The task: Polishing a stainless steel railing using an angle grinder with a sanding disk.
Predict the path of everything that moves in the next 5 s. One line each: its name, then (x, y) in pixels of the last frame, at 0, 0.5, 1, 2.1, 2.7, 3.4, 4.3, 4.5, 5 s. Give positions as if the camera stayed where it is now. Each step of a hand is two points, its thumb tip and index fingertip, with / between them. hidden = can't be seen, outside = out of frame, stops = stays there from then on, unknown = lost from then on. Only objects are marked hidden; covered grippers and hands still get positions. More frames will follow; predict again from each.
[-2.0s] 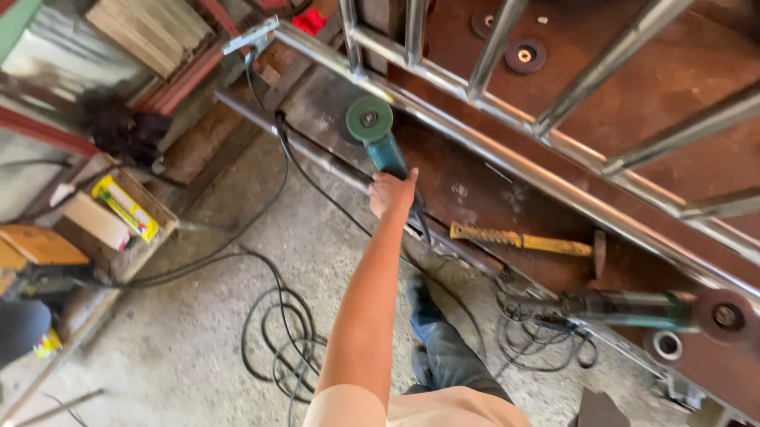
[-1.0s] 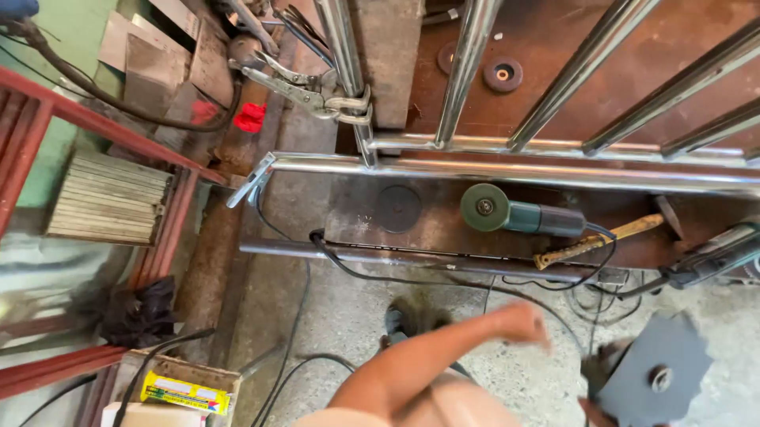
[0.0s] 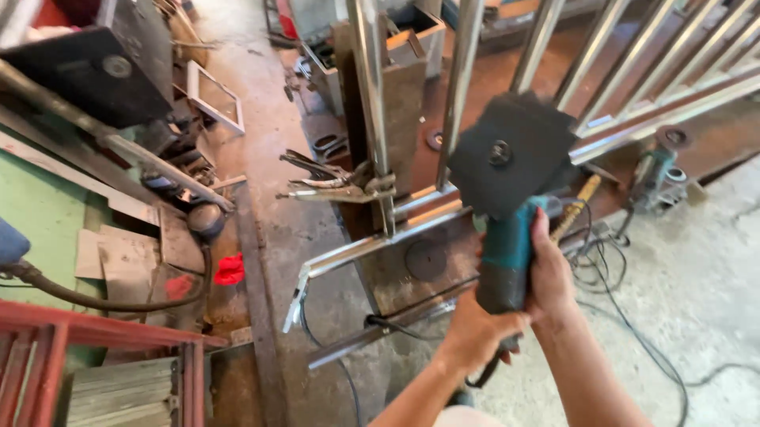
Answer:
teal angle grinder with large dark sanding disc: (507, 237) (524, 240) (491, 205) (456, 111) (466, 103) (422, 64) (411, 63) (407, 61) (390, 66)
left hand: (523, 321)/(519, 301) (530, 325)/(526, 311) (471, 282)/(477, 247) (437, 160)/(428, 134) (446, 152)/(436, 126) (408, 121)/(388, 92) (389, 122)/(371, 90) (383, 119)/(369, 90) (358, 123)/(350, 91)
right hand: (547, 214)/(506, 213) (530, 261)/(501, 239) (471, 239)/(471, 215) (450, 153)/(445, 142) (456, 148)/(449, 139) (411, 111)/(395, 108) (399, 113)/(391, 101) (396, 113)/(390, 102) (378, 113)/(376, 100)

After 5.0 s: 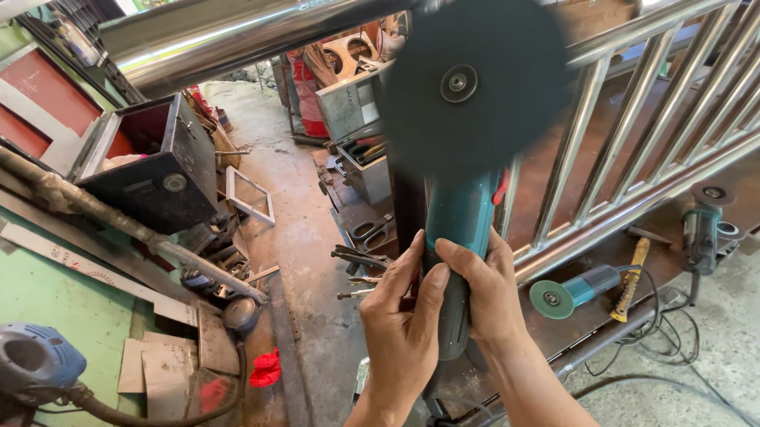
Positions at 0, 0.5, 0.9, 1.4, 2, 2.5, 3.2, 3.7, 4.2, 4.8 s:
teal angle grinder with large dark sanding disc: (460, 208) (448, 209) (452, 209) (556, 182) (547, 157) (542, 158) (544, 164) (528, 167) (543, 176) (567, 186)
left hand: (442, 275)/(424, 238) (421, 276)/(409, 238) (423, 274)/(412, 236) (507, 260)/(487, 210) (559, 259)/(561, 225) (571, 267)/(557, 226) (584, 267)/(574, 230) (574, 263)/(562, 225) (570, 288)/(563, 240) (601, 242)/(613, 254)
right hand: (450, 249)/(443, 232) (436, 250)/(432, 236) (442, 249)/(437, 231) (533, 236)/(544, 182) (552, 232)/(592, 136) (557, 237)/(597, 136) (562, 240)/(593, 133) (554, 241)/(588, 130) (570, 247)/(598, 142) (592, 252)/(607, 146)

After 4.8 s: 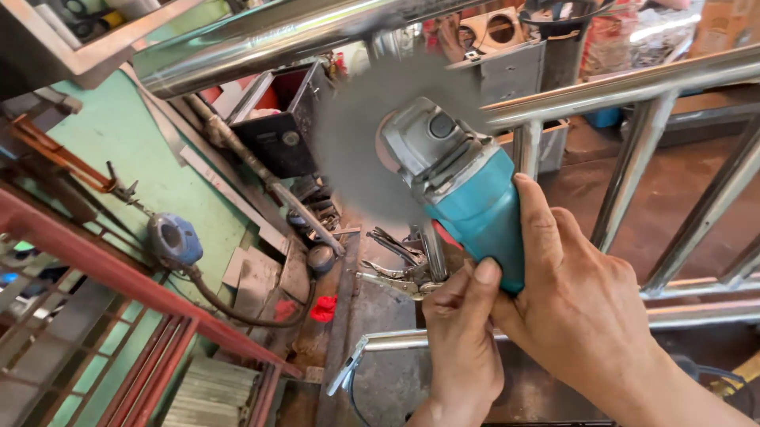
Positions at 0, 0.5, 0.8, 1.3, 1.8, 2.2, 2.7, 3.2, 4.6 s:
teal angle grinder with large dark sanding disc: (477, 204) (487, 200) (486, 200) (482, 202) (467, 203) (455, 195) (447, 173) (429, 188) (391, 168)
left hand: (487, 272)/(500, 290) (505, 267)/(508, 297) (506, 271)/(513, 297) (502, 271)/(514, 293) (489, 273)/(501, 288) (467, 266)/(478, 272) (444, 241)/(453, 272) (405, 246)/(428, 254) (337, 214)/(362, 241)
right hand: (489, 282)/(534, 174) (503, 277)/(540, 169) (504, 280)/(539, 170) (503, 279)/(534, 172) (493, 282)/(522, 170) (489, 273)/(515, 154) (474, 249)/(504, 133) (446, 266)/(483, 162) (396, 246)/(430, 153)

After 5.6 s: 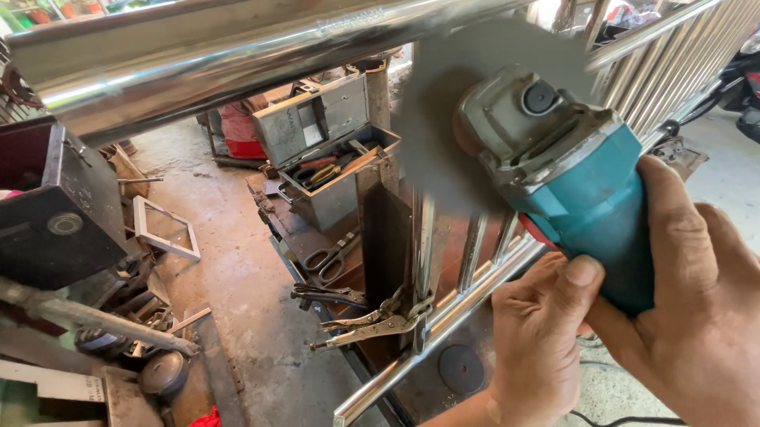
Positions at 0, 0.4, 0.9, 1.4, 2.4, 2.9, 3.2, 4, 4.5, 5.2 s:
teal angle grinder with large dark sanding disc: (584, 192) (585, 192) (595, 197) (592, 200) (630, 193) (636, 182) (638, 185) (633, 191) (621, 191) (571, 181)
left hand: (580, 268)/(606, 291) (582, 270)/(601, 301) (598, 276)/(608, 291) (606, 273)/(617, 294) (667, 256)/(665, 267) (660, 245)/(667, 269) (670, 249)/(675, 273) (672, 253)/(678, 283) (656, 257)/(660, 286) (590, 248)/(614, 250)
right hand: (581, 282)/(660, 159) (579, 284)/(658, 163) (583, 295)/(658, 167) (593, 290)/(649, 171) (649, 282)/(662, 167) (663, 270)/(672, 153) (662, 272)/(672, 155) (654, 279)/(659, 159) (645, 281)/(651, 162) (607, 257)/(623, 140)

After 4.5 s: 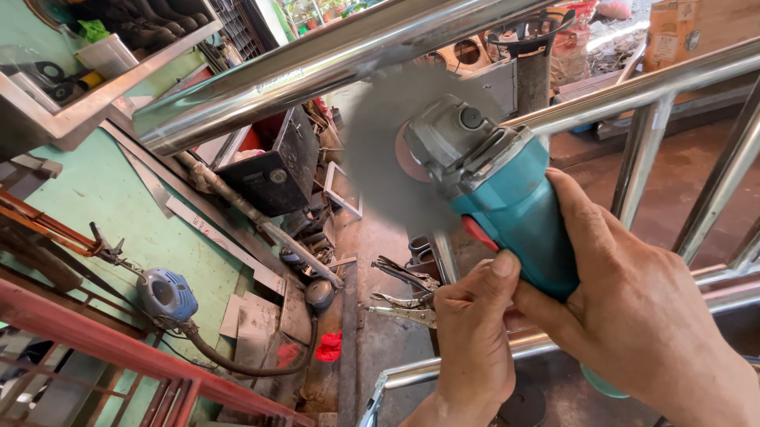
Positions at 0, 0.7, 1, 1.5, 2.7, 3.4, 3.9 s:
teal angle grinder with large dark sanding disc: (508, 196) (473, 178) (450, 171) (439, 172) (488, 224) (556, 269) (485, 303)
left hand: (504, 265)/(514, 298) (462, 241)/(498, 253) (432, 233)/(441, 272) (411, 227)/(418, 257) (446, 268)/(460, 296) (519, 347)/(512, 317) (458, 356)/(466, 332)
right hand: (525, 296)/(567, 174) (499, 261)/(531, 145) (473, 257)/(501, 143) (440, 253)/(479, 150) (469, 304)/(543, 223) (576, 311)/(565, 277) (507, 327)/(481, 294)

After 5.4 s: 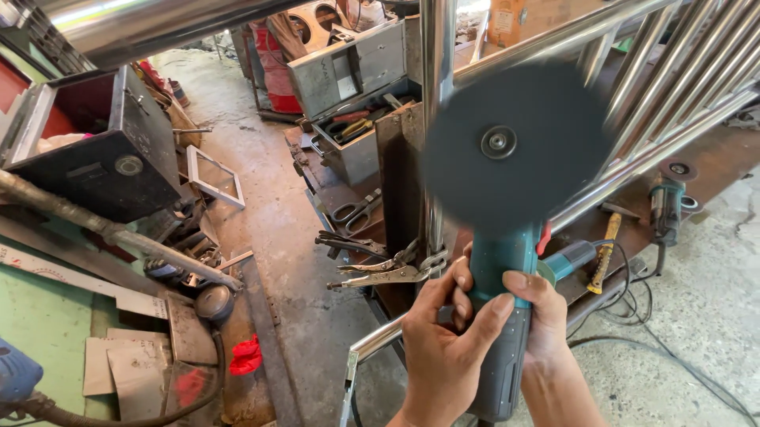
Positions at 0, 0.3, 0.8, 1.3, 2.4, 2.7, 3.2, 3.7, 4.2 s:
teal angle grinder with large dark sanding disc: (503, 255) (489, 256) (474, 270) (469, 282) stops
left hand: (503, 307)/(479, 271) (483, 310)/(461, 269) (460, 322)/(448, 276) (456, 327)/(447, 290) (451, 331)/(441, 290) (448, 333)/(440, 297) (452, 334)/(442, 296) stops
right hand: (515, 280)/(470, 248) (498, 283)/(459, 250) (478, 297)/(447, 262) (472, 304)/(444, 265) (464, 307)/(440, 270) (465, 309)/(437, 272) stops

